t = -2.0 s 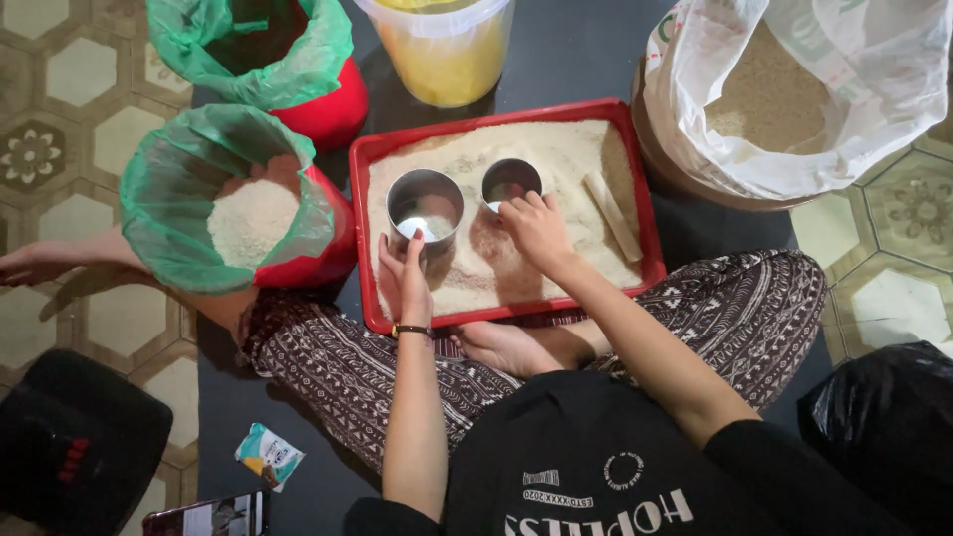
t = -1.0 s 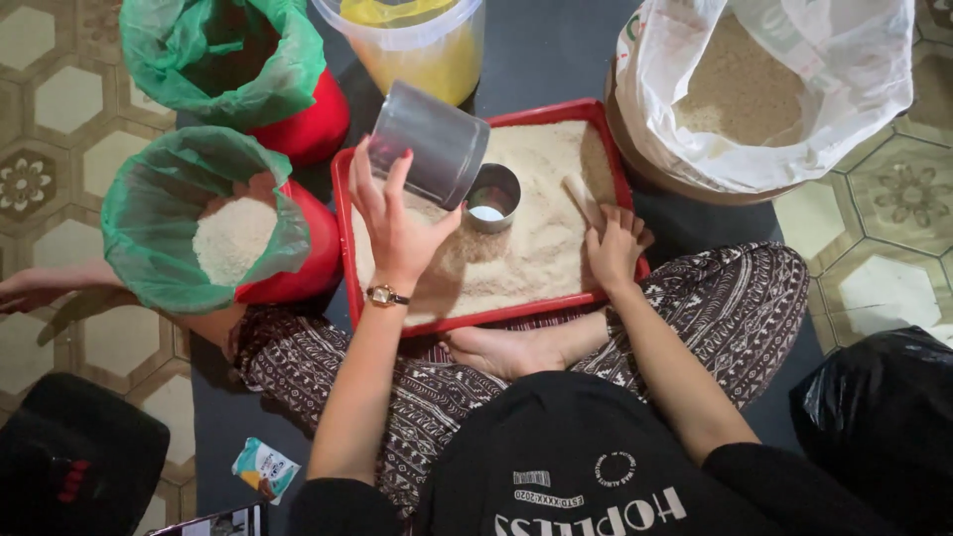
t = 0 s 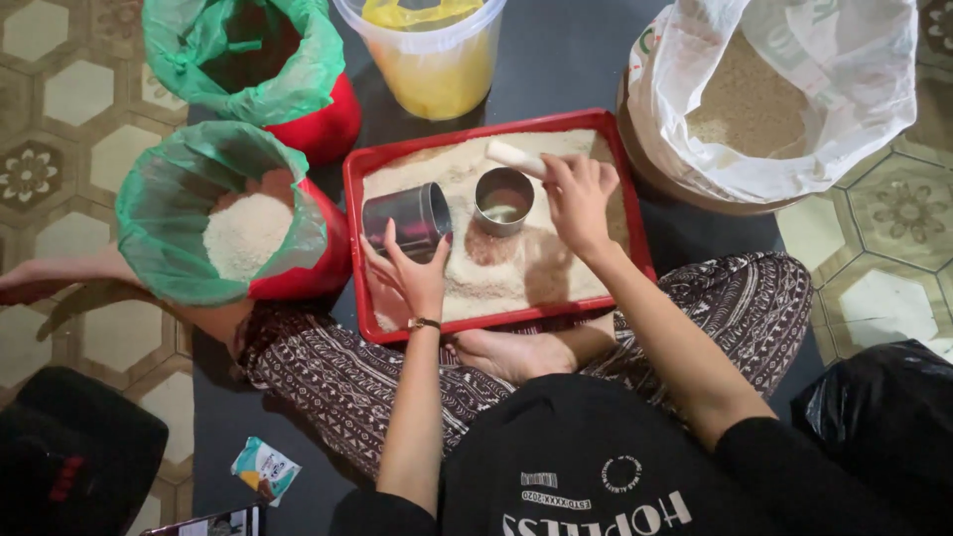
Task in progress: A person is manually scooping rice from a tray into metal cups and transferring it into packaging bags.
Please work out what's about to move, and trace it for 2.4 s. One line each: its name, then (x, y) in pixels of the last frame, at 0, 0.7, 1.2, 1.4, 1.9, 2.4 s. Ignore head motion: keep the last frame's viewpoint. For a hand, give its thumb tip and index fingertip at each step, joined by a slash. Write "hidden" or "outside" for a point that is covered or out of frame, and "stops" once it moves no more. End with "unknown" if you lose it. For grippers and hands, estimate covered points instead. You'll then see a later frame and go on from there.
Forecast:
small metal cup: (503, 199) (503, 199) (464, 209) (388, 251) (165, 307) (151, 231)
white leveling stick: (524, 161) (601, 190) (581, 219) stops
left hand: (451, 239)/(390, 217) (478, 226)/(465, 208) (494, 228)/(464, 234) (422, 260)/(360, 262) (207, 294)/(110, 278) (178, 264)/(123, 194)
right hand: (544, 187)/(542, 158) (602, 222)/(615, 196) (587, 238)/(601, 216) stops

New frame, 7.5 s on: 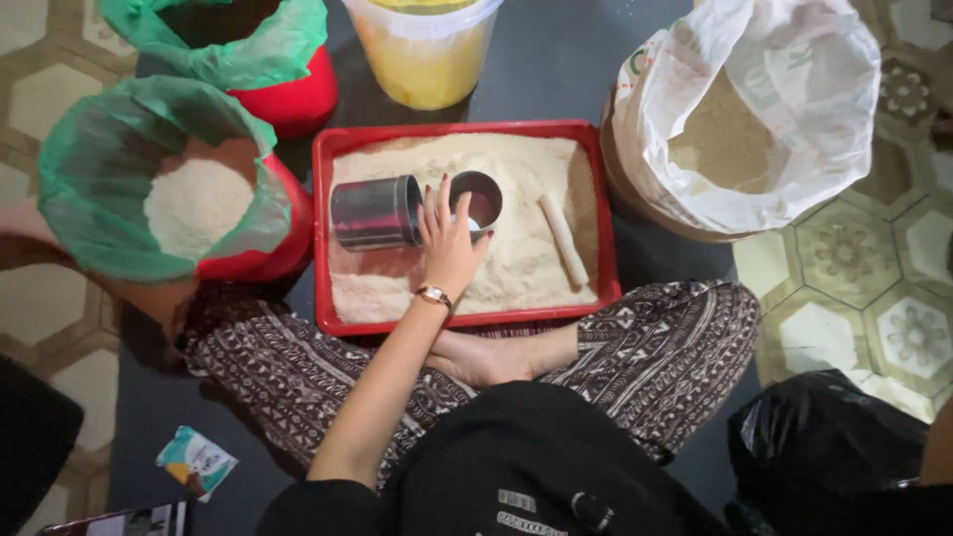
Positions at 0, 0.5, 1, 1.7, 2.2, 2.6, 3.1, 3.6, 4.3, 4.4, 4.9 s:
large metal cup: (375, 213) (375, 213) (375, 213) (368, 215) (421, 206) (393, 214) (381, 204) (408, 164) (400, 166) (376, 192) (366, 232)
small metal cup: (474, 204) (477, 201) (468, 205) (467, 202) (504, 208) (493, 193) (465, 210) stops
white leveling stick: (563, 240) (563, 240) (563, 240) (563, 240) (563, 240) (563, 240) (563, 240) (554, 230) (536, 191) (497, 175) (452, 229)
left hand: (489, 235)/(469, 192) (495, 235)/(472, 194) (437, 253)/(408, 226) (408, 236)/(340, 203) (461, 226)/(399, 185) (401, 224)/(345, 222) (389, 219)/(327, 218) (446, 210)/(407, 160) (443, 201)/(385, 161) (405, 211)/(334, 191) (399, 234)/(359, 212)

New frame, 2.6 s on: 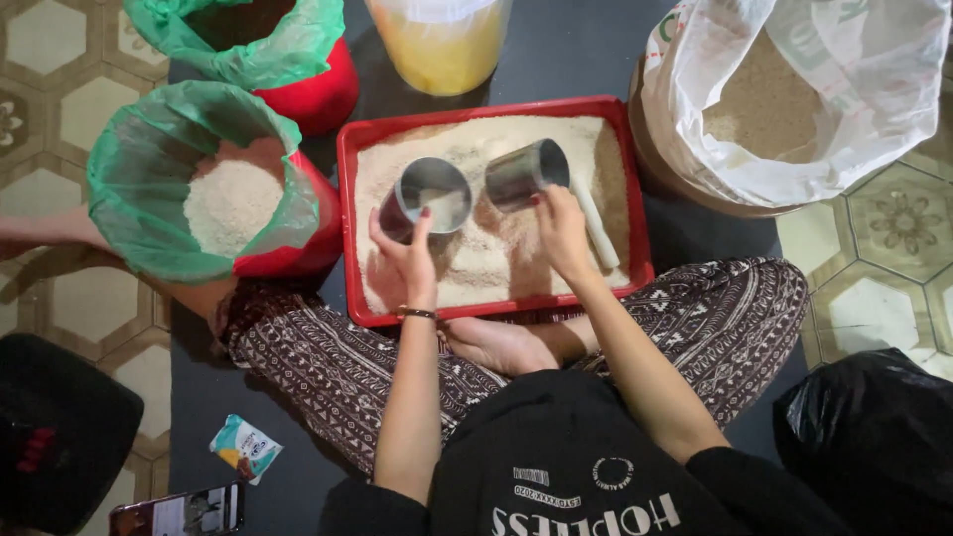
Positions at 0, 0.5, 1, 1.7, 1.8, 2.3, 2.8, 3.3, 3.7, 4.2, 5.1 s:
large metal cup: (426, 199) (414, 189) (443, 145) (435, 147) (411, 176) (401, 217) (396, 217) (391, 215) (403, 223) (401, 221) (433, 174)
small metal cup: (526, 174) (499, 191) (507, 190) (507, 190) (507, 190) (507, 190) (502, 198) (478, 196) (238, 139) (227, 169) (547, 150)
white leveling stick: (597, 228) (597, 228) (586, 213) (568, 172) (529, 157) (485, 212) (576, 196) (588, 212) stops
left hand: (434, 209)/(380, 208) (423, 203)/(363, 204) (479, 191)/(443, 141) (477, 182)/(421, 143) (439, 195)/(370, 176) (432, 219)/(394, 197) (509, 231)/(496, 227) (459, 231)/(421, 208) (418, 230)/(372, 220) (450, 232)/(374, 213) (483, 197)/(418, 156)
right hand: (535, 200)/(531, 200) (511, 226)/(518, 193) (584, 236)/(600, 209) (568, 202)/(578, 169) (542, 186)/(543, 153) (518, 219)/(498, 198) (572, 228)/(588, 192) (471, 248)/(500, 151) (318, 106)/(205, 61) (292, 145)/(168, 102) (535, 165)/(561, 169)

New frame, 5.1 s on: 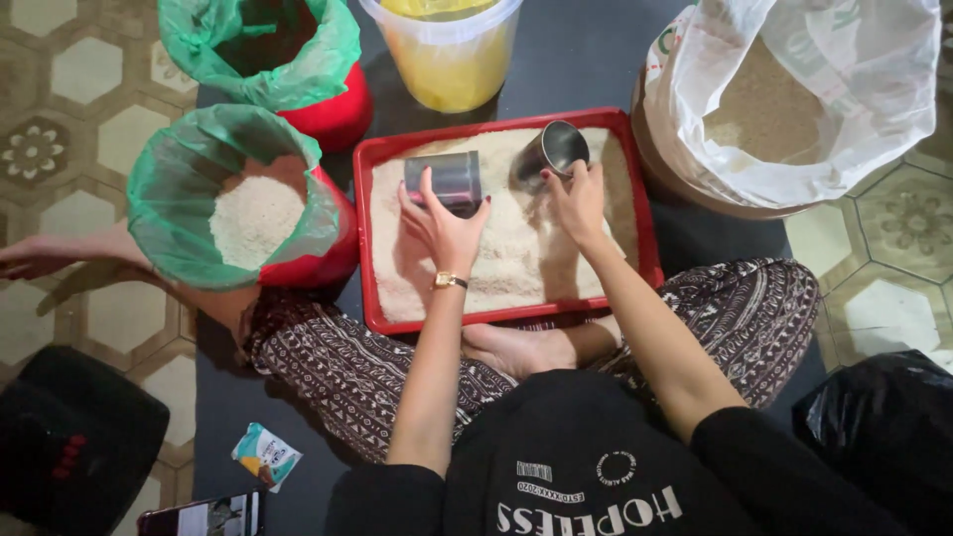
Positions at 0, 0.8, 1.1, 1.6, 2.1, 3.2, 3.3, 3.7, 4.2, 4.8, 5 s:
large metal cup: (442, 185) (425, 216) (437, 210) (454, 162) (446, 158) (413, 226) (413, 226) (410, 225) (419, 245) (418, 218) (427, 212)
small metal cup: (549, 156) (521, 199) (512, 192) (517, 197) (517, 197) (507, 205) (509, 210) (453, 174) (270, 138) (551, 187) (579, 210)
white leveling stick: (594, 216) (594, 216) (594, 216) (584, 207) (551, 161) (567, 200) (571, 202) (590, 209) stops
left hand: (490, 204)/(427, 168) (410, 228)/(396, 239) (431, 220)/(387, 228) (499, 206)/(441, 162) (493, 198)/(432, 166) (515, 236)/(510, 233) (516, 238)/(511, 235) (445, 228)/(397, 215) (458, 233)/(394, 227) (458, 231)/(399, 216) (469, 228)/(410, 208)
right hand: (540, 172)/(566, 176) (513, 230)/(533, 217) (507, 223)/(529, 190) (583, 228)/(596, 207) (557, 188)/(563, 159) (551, 229)/(566, 188) (523, 244)/(545, 183) (445, 226)/(460, 132) (301, 149)/(216, 152) (521, 191)/(575, 162) (576, 219)/(596, 226)

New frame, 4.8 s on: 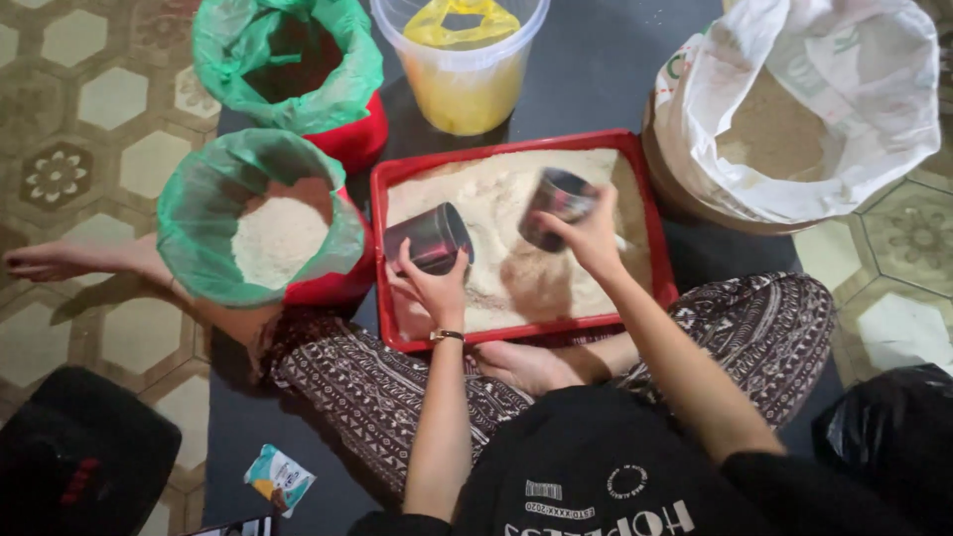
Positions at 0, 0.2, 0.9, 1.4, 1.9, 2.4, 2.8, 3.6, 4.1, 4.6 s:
large metal cup: (427, 241) (436, 235) (477, 220) (435, 234) (445, 223) (478, 178) (462, 185) (423, 246) stops
small metal cup: (557, 210) (584, 231) (553, 207) (519, 209) (522, 221) (522, 221) (522, 221) (522, 221) (518, 220) (519, 204)
white leveling stick: (596, 231) (596, 231) (596, 231) (596, 231) (586, 218) (585, 207) (562, 178) (551, 241) (590, 243) (590, 243)
left hand: (466, 253)/(408, 239) (477, 250)/(420, 231) (470, 232)/(436, 231) (410, 241)/(409, 246) (451, 234)/(398, 234) (516, 219)/(469, 178) (502, 210)/(427, 181) (451, 253)/(394, 245) stops
right hand: (529, 214)/(580, 186) (581, 241)/(600, 247) (557, 223)/(563, 232) (511, 241)/(525, 228) (574, 240)/(594, 218) (582, 232)/(590, 211) (554, 203)/(560, 178) (561, 253)/(557, 238) (506, 255)/(535, 181) (488, 226)/(535, 170)

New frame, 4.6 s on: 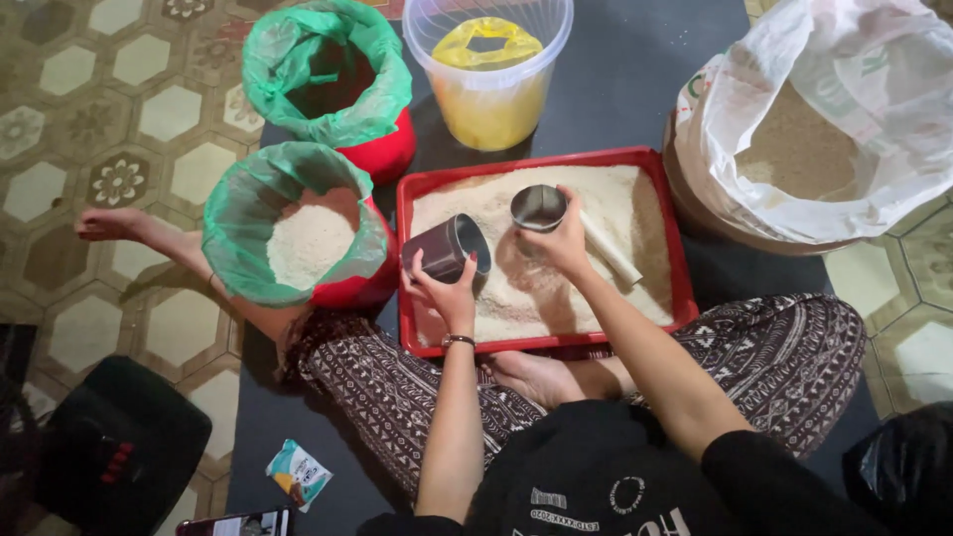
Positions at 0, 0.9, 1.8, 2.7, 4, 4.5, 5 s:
large metal cup: (445, 250) (443, 268) (505, 224) (492, 232) (517, 191) (480, 192) (457, 250)
small metal cup: (539, 213) (371, 144) (569, 221) (576, 215) (551, 226) stops
white leveling stick: (610, 249) (610, 249) (610, 249) (610, 249) (606, 226) (568, 187) (535, 258)
left hand: (475, 259)/(420, 250) (479, 265)/(423, 255) (546, 241)/(494, 217) (479, 240)/(454, 246) (547, 231)/(511, 181) (522, 217)/(450, 192) (491, 256)/(437, 245)
right hand: (509, 234)/(556, 181) (329, 167)/(308, 159) (586, 226)/(580, 234) (580, 233)/(580, 238) (596, 252)/(611, 233) (576, 215)/(580, 189) (561, 259)/(549, 238)

